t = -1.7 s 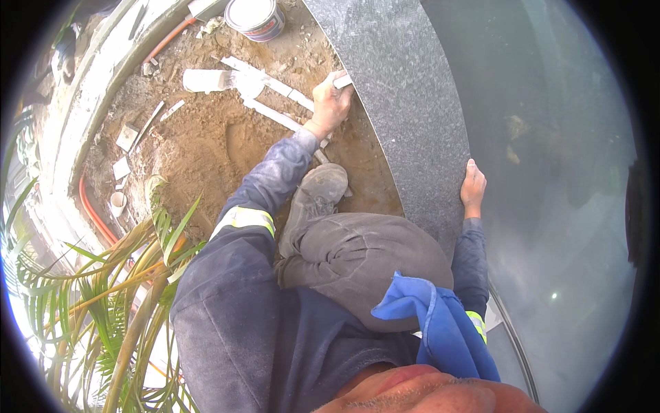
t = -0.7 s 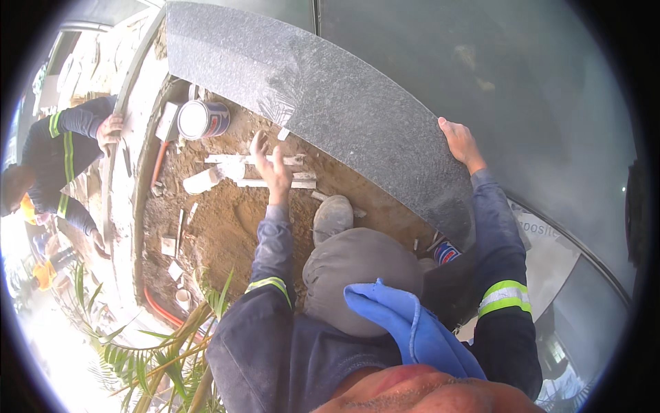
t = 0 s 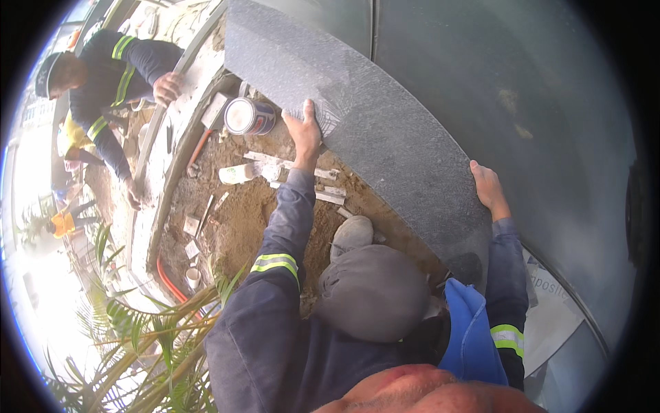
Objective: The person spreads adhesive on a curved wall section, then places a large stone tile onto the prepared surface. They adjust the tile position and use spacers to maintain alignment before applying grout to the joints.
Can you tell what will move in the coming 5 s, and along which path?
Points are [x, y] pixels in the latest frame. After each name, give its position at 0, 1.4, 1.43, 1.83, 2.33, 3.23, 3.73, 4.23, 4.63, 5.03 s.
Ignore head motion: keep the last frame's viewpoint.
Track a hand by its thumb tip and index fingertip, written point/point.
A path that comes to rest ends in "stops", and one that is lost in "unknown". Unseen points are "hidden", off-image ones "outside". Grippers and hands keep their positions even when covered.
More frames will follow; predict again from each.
long dark granite slab: [373, 129] [386, 136] [385, 135] [379, 124] [377, 119] [393, 127] [365, 86] [366, 89] [399, 122] [398, 121]
small white stone spacer: [319, 149] [319, 149] [319, 149] [319, 149] [319, 149] [340, 161] [319, 166] [314, 164] [304, 170] [320, 154]
left hand: [308, 102]/[283, 110] [272, 136]/[277, 120] [272, 131]/[276, 117] [271, 123]/[277, 107] [311, 137]/[325, 132] [342, 139]/[349, 127] [358, 155]/[355, 139] [348, 151]/[341, 145] [332, 162]/[324, 154] [347, 150]/[342, 138]
right hand: [474, 162]/[476, 177] [479, 163]/[479, 171] [479, 163]/[479, 171] [479, 163]/[480, 173] [479, 159]/[483, 173] [481, 161]/[481, 168] [487, 157]/[492, 156] [486, 160]/[486, 160] [488, 159]/[488, 164] [488, 161]/[490, 172]

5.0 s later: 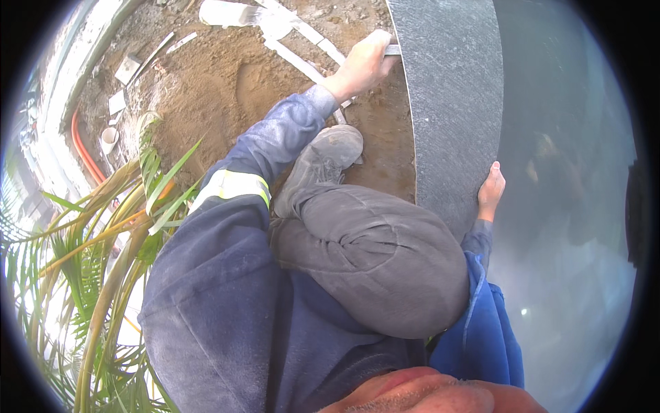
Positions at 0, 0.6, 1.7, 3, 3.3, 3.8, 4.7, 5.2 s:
long dark granite slab: [454, 72] [451, 81] [438, 78] [440, 82] [440, 82] [440, 82] [418, 136] [413, 135]
flat gray stone shim: hidden hidden hidden hidden outside [491, 279] [409, 247] hidden
left hand: [395, 59]/[399, 45] [394, 61]/[397, 44] [381, 56]/[385, 52] outside outside [437, 136]/[453, 144] [450, 219]/[474, 211] [448, 219]/[475, 213]
right hand: [496, 164]/[487, 170] [493, 162]/[485, 167] [491, 158]/[482, 172] [502, 222]/[500, 222] [505, 251]/[510, 248] [457, 223]/[455, 192] [398, 217]/[398, 212] [399, 211]/[402, 213]

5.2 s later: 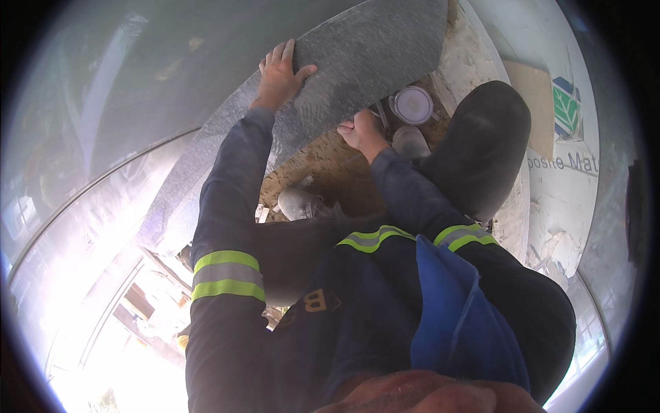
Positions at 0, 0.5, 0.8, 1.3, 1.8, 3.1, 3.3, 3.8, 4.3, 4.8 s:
long dark granite slab: [289, 116] [298, 118] [292, 125] [294, 118] [281, 100] [277, 100] [277, 102] [277, 107] [276, 116] [277, 116]
left hand: [316, 69]/[290, 41] [315, 65]/[291, 41] [317, 65]/[292, 42] [321, 67]/[294, 41] [331, 132]/[345, 88] [331, 133]/[349, 92] unknown
right hand: [354, 112]/[353, 111] [356, 99]/[342, 96] [358, 98]/[344, 94] [357, 98]/[346, 92] [354, 101]/[346, 100] [352, 101]/[348, 104] [351, 96]/[342, 97] [355, 96]/[343, 98] [354, 98]/[347, 98] [367, 106]/[355, 111]

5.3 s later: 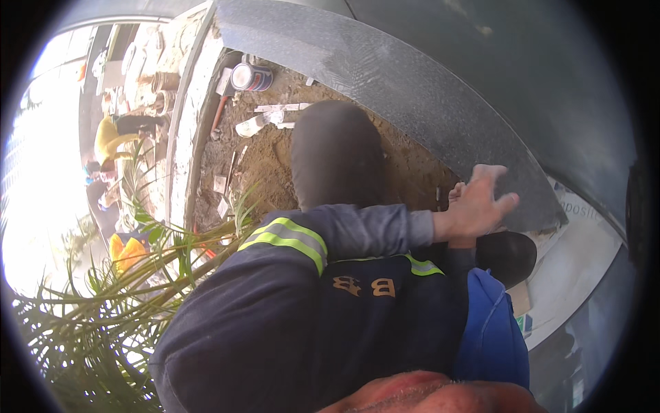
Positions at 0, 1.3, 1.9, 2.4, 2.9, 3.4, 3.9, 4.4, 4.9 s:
long dark granite slab: [397, 83] [397, 83] [397, 83] [397, 83] [397, 83] [397, 83] [397, 83] [369, 55] [357, 56]
left hand: [509, 201]/[498, 173] [322, 84]/[318, 82] [325, 83]/[317, 80] [281, 96]/[292, 79] [271, 105]/[281, 85] [280, 89]/[283, 80] [299, 71]/[308, 60] [277, 67]/[286, 63] [262, 49]/[271, 52]
right hand: [461, 178]/[453, 181] [443, 146]/[423, 148] [443, 145]/[422, 146] [451, 141]/[436, 141] [452, 139]/[437, 139] [456, 140]/[439, 141] [394, 108]/[374, 112] [342, 93]/[338, 102] [359, 29]/[368, 18]

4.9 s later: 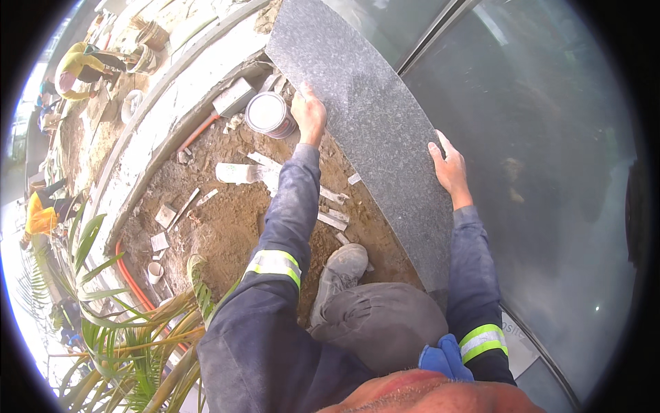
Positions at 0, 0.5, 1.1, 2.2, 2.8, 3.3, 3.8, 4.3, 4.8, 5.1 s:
long dark granite slab: [390, 150] [385, 148] [390, 155] [401, 171] [402, 168] [372, 176] [372, 176] [430, 262] stops
left hand: [305, 85]/[308, 93] [292, 79]/[294, 82] [292, 80]/[296, 85] [306, 151]/[314, 131] [310, 152]/[317, 132] [305, 148]/[312, 134] [472, 271]/[480, 266] [485, 301]/[493, 292] stops
right hand: [431, 144]/[439, 132] [430, 145]/[435, 131] [434, 144]/[436, 131] [443, 182]/[458, 169] [445, 181]/[459, 169] [492, 225]/[505, 205] [455, 347]/[450, 349] [455, 335]/[444, 329] [458, 337]/[449, 330] [458, 334]/[443, 330]

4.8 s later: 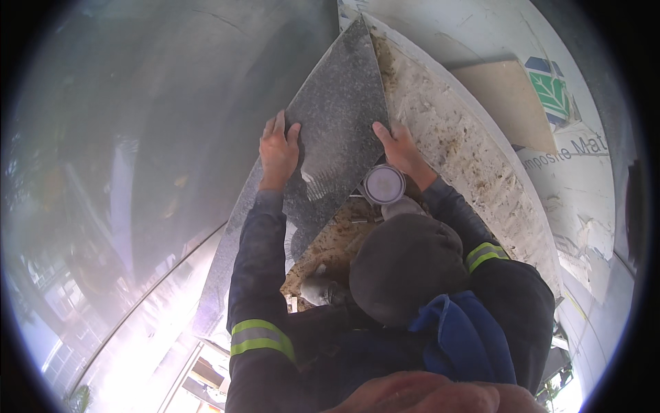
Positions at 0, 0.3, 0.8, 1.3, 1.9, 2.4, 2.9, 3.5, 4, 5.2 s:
long dark granite slab: [304, 191] [306, 192] [308, 197] [316, 196] [310, 198] [229, 316] stops
metal straightedge: hidden hidden hidden hidden hidden [224, 404] [236, 388] [207, 376] [209, 325] [218, 320]
left hand: [296, 125]/[282, 111] [303, 125]/[282, 110] [303, 128]/[281, 113] [307, 128]/[285, 113] [306, 126]/[284, 110] [195, 240]/[195, 238] [233, 378]/[251, 386] [210, 333]/[213, 331] [221, 306]/[223, 306] [221, 314]/[220, 315]
right hand: [378, 124]/[379, 131] [376, 120]/[383, 138] [374, 120]/[391, 109] [367, 130]/[373, 117] [350, 147]/[358, 127] [370, 90]/[372, 79] [223, 101]/[211, 78] [188, 315]/[180, 312] [219, 260]/[209, 254] [218, 261]/[204, 255]

